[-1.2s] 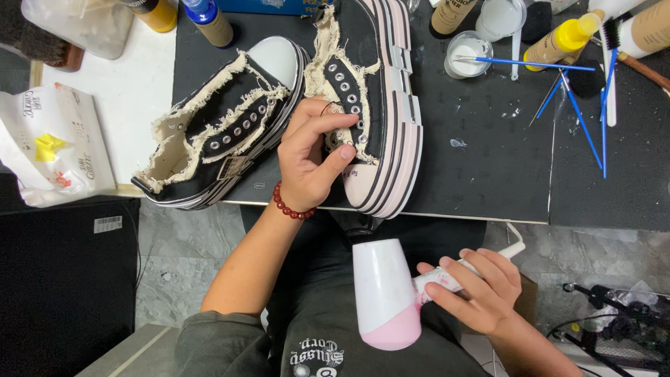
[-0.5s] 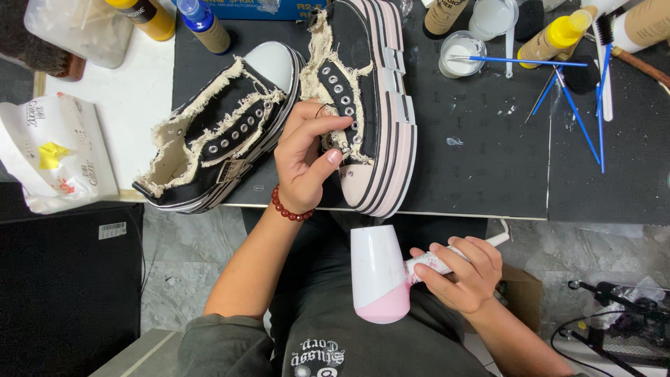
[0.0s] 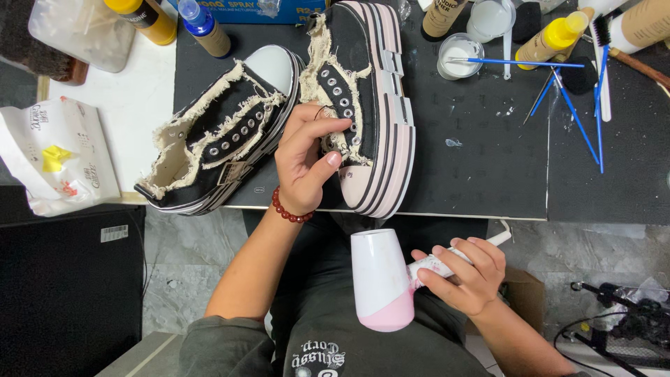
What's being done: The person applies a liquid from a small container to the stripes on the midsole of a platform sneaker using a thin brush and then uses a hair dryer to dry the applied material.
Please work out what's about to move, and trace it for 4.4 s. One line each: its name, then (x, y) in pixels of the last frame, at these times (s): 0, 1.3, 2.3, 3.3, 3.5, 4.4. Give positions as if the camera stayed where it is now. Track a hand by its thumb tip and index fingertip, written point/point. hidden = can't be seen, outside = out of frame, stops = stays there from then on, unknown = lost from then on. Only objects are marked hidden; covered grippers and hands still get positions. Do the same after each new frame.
white and pink hair dryer: (384, 280) (469, 238) (504, 114) (437, 266) (433, 273) outside
left hand: (338, 157)/(345, 124) (353, 158)/(347, 126) (354, 163)/(345, 129) (356, 165)/(349, 130) (353, 162)/(346, 128) (368, 185)/(354, 131)
right hand: (411, 255)/(416, 266) (490, 219)/(504, 203) (496, 150)/(527, 140) (464, 236)/(481, 240) (459, 236)/(469, 243) (635, 185)/outside

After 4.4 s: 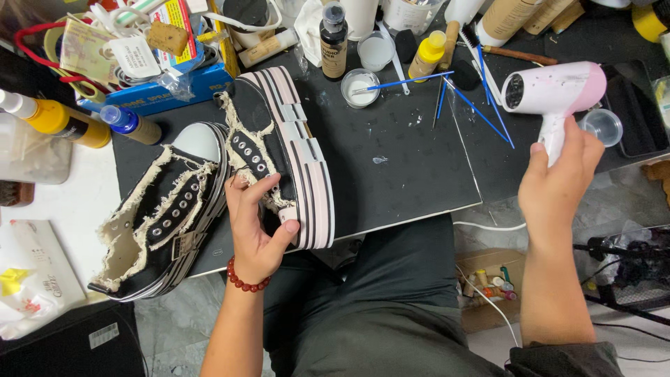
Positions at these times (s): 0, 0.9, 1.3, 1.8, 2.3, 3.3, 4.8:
white and pink hair dryer: (555, 96) (533, 109) stops
black platform sneaker with pink striped sole: (278, 155) (289, 159) (294, 169) (290, 170) (279, 179) (275, 194) (278, 191)
left hand: (300, 223)/(275, 180) (308, 244)/(281, 180) (306, 239)/(278, 165) (302, 240)/(278, 171) (321, 262)/(265, 185) (323, 277)/(269, 230) (317, 257)/(273, 238)
right hand: (539, 154)/(566, 129) (347, 237)/(337, 184) (349, 241)/(348, 182) (343, 249)/(367, 176) (335, 258)/(352, 194) (332, 290)/(343, 230) (389, 215)/(383, 215)

